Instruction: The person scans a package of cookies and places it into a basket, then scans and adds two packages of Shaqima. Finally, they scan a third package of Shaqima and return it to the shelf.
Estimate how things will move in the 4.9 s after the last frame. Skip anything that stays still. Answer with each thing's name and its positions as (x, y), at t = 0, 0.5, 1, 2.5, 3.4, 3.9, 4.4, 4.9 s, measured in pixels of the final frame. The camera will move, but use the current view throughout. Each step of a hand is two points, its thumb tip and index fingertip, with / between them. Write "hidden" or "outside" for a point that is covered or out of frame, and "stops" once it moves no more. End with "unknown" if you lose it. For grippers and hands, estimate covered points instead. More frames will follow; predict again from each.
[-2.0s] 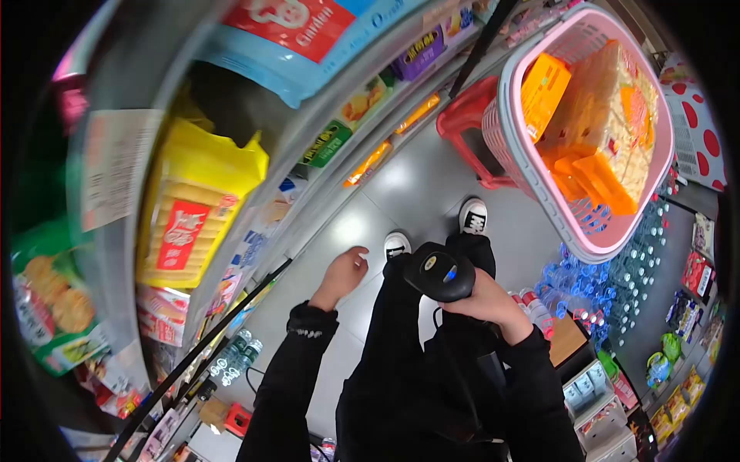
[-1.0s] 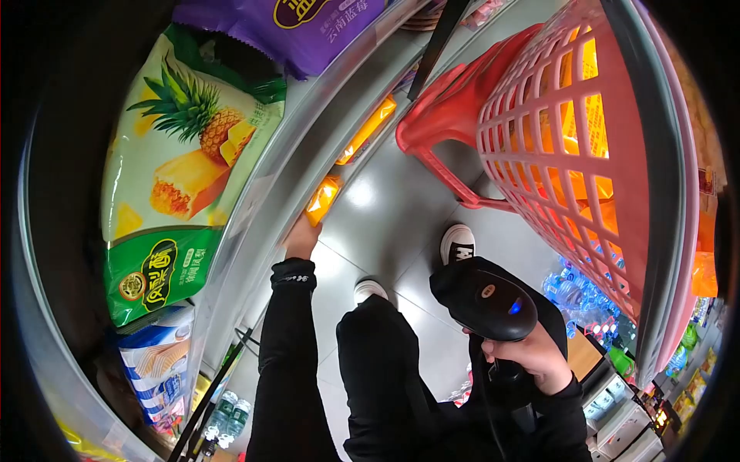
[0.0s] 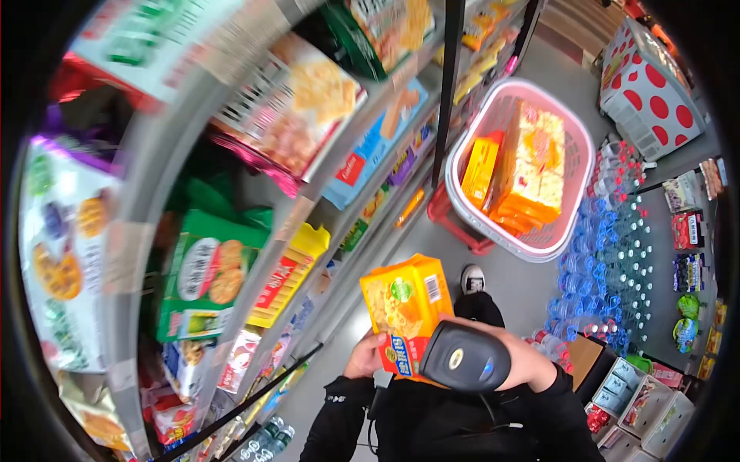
black handheld barcode scanner: (466, 357) (470, 443) (446, 439) (594, 213) (566, 251) (465, 316) (455, 306) (457, 277)
orange cracker package: (407, 316) (361, 360) (353, 371) (503, 125) (491, 147) stops
left hand: (381, 335)/(399, 315) (315, 362)/(342, 347) (307, 371)/(335, 357) (516, 130)/(488, 102) (488, 247)/(489, 239) (402, 326)/(402, 321) (398, 289)/(391, 284) (407, 239)/(390, 229)
right hand: (468, 385)/(449, 325) outside/(469, 437) (466, 460)/(456, 440) (603, 242)/(584, 200) (579, 272)/(555, 240) (481, 331)/(470, 317) (468, 317)/(461, 309) (463, 287)/(457, 275)

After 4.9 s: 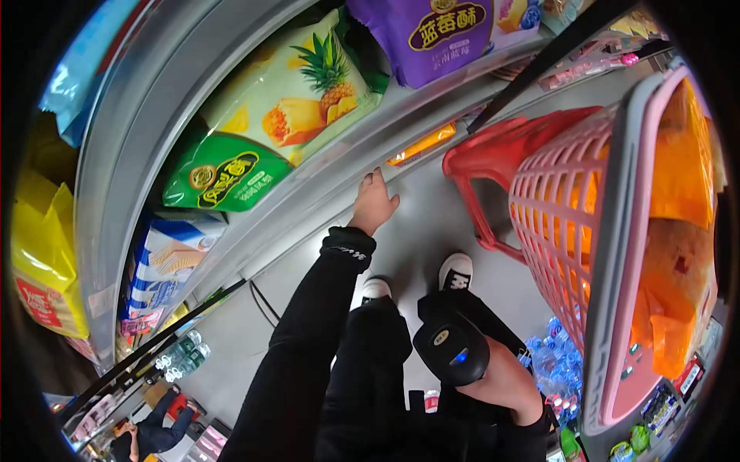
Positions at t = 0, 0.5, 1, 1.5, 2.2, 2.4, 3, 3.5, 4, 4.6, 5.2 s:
black handheld barcode scanner: (451, 350) (458, 324) (458, 344) outside hidden hidden hidden hidden hidden hidden hidden
orange cracker package: (422, 144) (431, 138) (410, 187) (333, 455) hidden hidden hidden hidden hidden hidden hidden
left hand: (396, 197)/(375, 169) (418, 163)/(407, 139) (393, 214)/(384, 187) (278, 435)/(317, 374) unknown
right hand: (452, 376)/(453, 345) (459, 352)/(459, 322) (458, 373)/(461, 336) outside unknown

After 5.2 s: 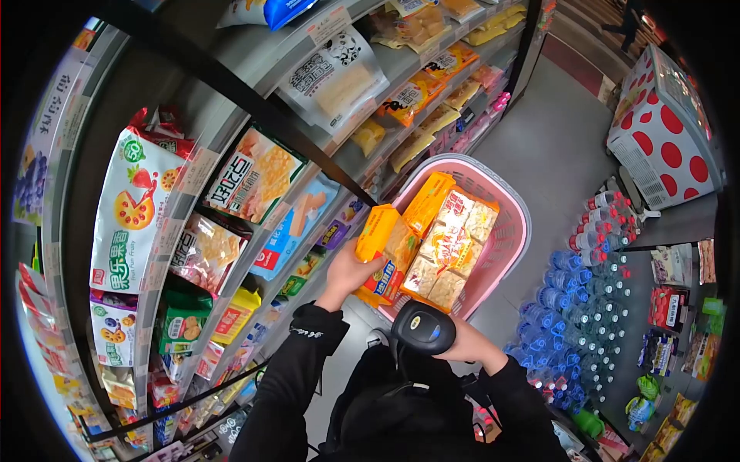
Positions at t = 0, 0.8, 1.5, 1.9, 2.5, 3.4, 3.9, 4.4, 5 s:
black handheld barcode scanner: (423, 328) (413, 340) (410, 350) (394, 368) (348, 423) (493, 307) (477, 265) (481, 266) (502, 278)
left hand: (382, 259)/(364, 241) (390, 266)/(363, 244) (381, 287)/(363, 256) (341, 351)/(342, 331) (299, 396)/(303, 383) (418, 299)/(412, 281) (448, 254)/(426, 250) (456, 257)/(433, 248) (455, 267)/(448, 252)
right hand: (428, 356)/(420, 317) (419, 365)/(410, 335) (414, 376)/(407, 347) (398, 397)/(395, 365) (353, 444)/(350, 419) (486, 336)/(485, 316) (477, 289)/(474, 282) (481, 288)/(477, 281) (502, 307)/(497, 278)

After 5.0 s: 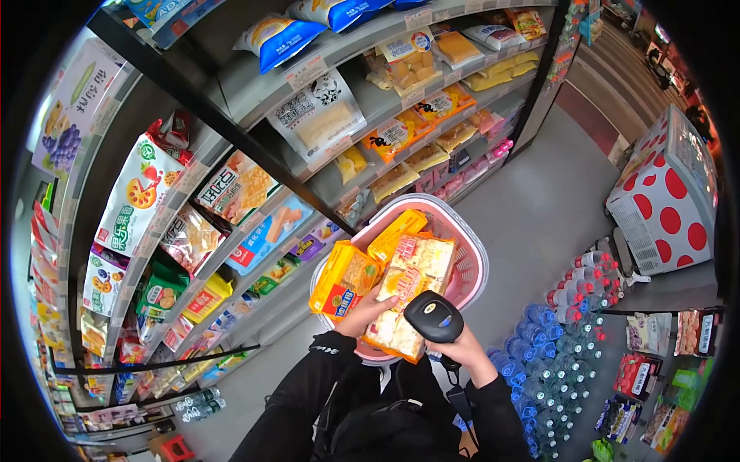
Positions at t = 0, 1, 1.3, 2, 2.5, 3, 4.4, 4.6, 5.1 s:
black handheld barcode scanner: (434, 316) (431, 348) (435, 333) (440, 329) (450, 323) (451, 325) (251, 391) (237, 376) (245, 360)
clear and orange Shaqima package: (408, 293) (312, 321) (313, 322) (318, 327) (322, 331) (329, 329) (221, 374) (213, 377) (231, 388)
left hand: (396, 298)/(398, 284) (307, 340)/(353, 343) (304, 340)/(354, 344) (309, 346)/(360, 352) (312, 351)/(362, 355) (319, 349)/(366, 357) (200, 388)/(208, 366) (196, 389)/(202, 368) (220, 394)/(223, 372)
right hand: (427, 343)/(430, 315) (431, 384)/(432, 342) (436, 367)/(437, 332) (439, 363)/(439, 325) (445, 357)/(445, 322) (448, 358)/(445, 319) (258, 416)/(245, 377) (242, 399)/(234, 367) (252, 379)/(250, 369)

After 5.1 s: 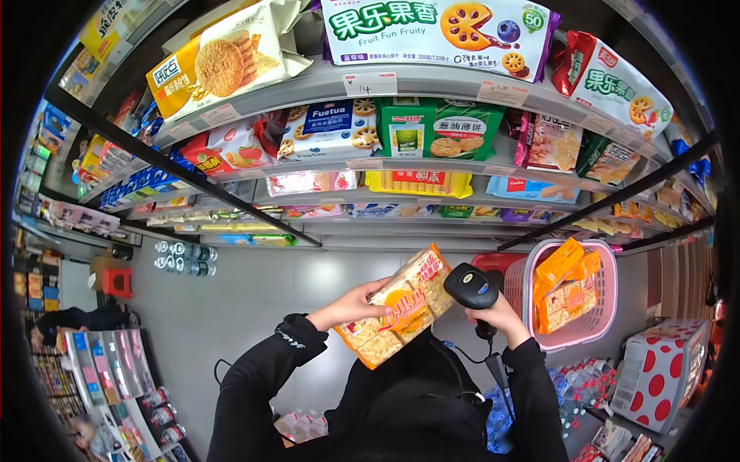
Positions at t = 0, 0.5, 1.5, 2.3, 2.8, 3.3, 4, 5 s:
black handheld barcode scanner: (472, 288) (464, 281) (400, 256) (381, 229) (370, 233) (382, 247) (386, 300) (463, 346)
clear and orange Shaqima package: (397, 306) (394, 293) (362, 237) (362, 222) (352, 221) stops
left hand: (393, 312)/(396, 279) (390, 297)/(396, 265) (352, 239)/(365, 231) (344, 223)/(342, 212) (321, 218)/(321, 213) (316, 236)/(310, 222) (335, 326)/(336, 317) (346, 298)/(353, 287)
right hand: (468, 313)/(468, 301) (461, 302)/(460, 291) (399, 268)/(397, 253) (383, 240)/(381, 230) (374, 244)/(370, 233) (387, 260)/(381, 244) (386, 313)/(382, 294) (459, 370)/(473, 334)

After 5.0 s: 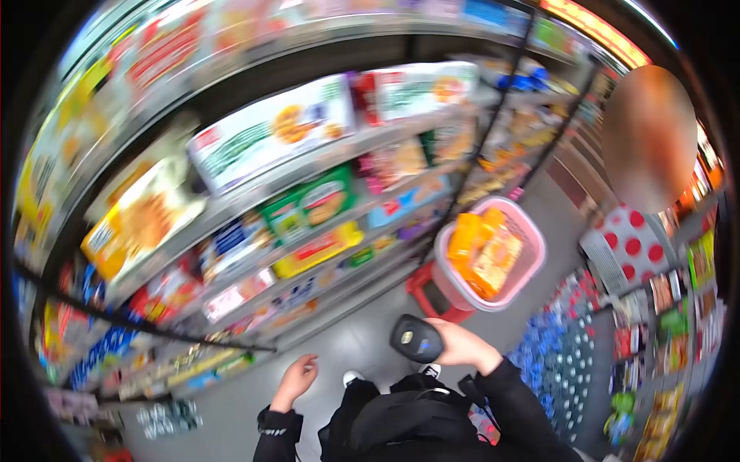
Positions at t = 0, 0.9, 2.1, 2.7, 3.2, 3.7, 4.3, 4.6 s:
black handheld barcode scanner: (416, 340) (535, 299) (524, 243) (517, 244) (521, 243) (527, 249) (566, 227) (572, 213)
clear and orange Shaqima package: (495, 260) (495, 260) (495, 260) (495, 259) (497, 261) (505, 258) (520, 221) (509, 235)
left hand: (316, 368)/(316, 357) (477, 313)/(476, 306) (499, 259)/(487, 248) (497, 256)/(483, 252) (499, 254)/(482, 256) (509, 254)/(492, 246) (525, 221)/(509, 214) (503, 224)/(504, 228)
right hand: (428, 357)/(417, 327) (535, 313)/(535, 296) (524, 251)/(521, 250) (520, 251)/(515, 252) (523, 250)/(519, 251) (529, 258)/(524, 257) (571, 237)/(555, 221) (580, 226)/(565, 207)

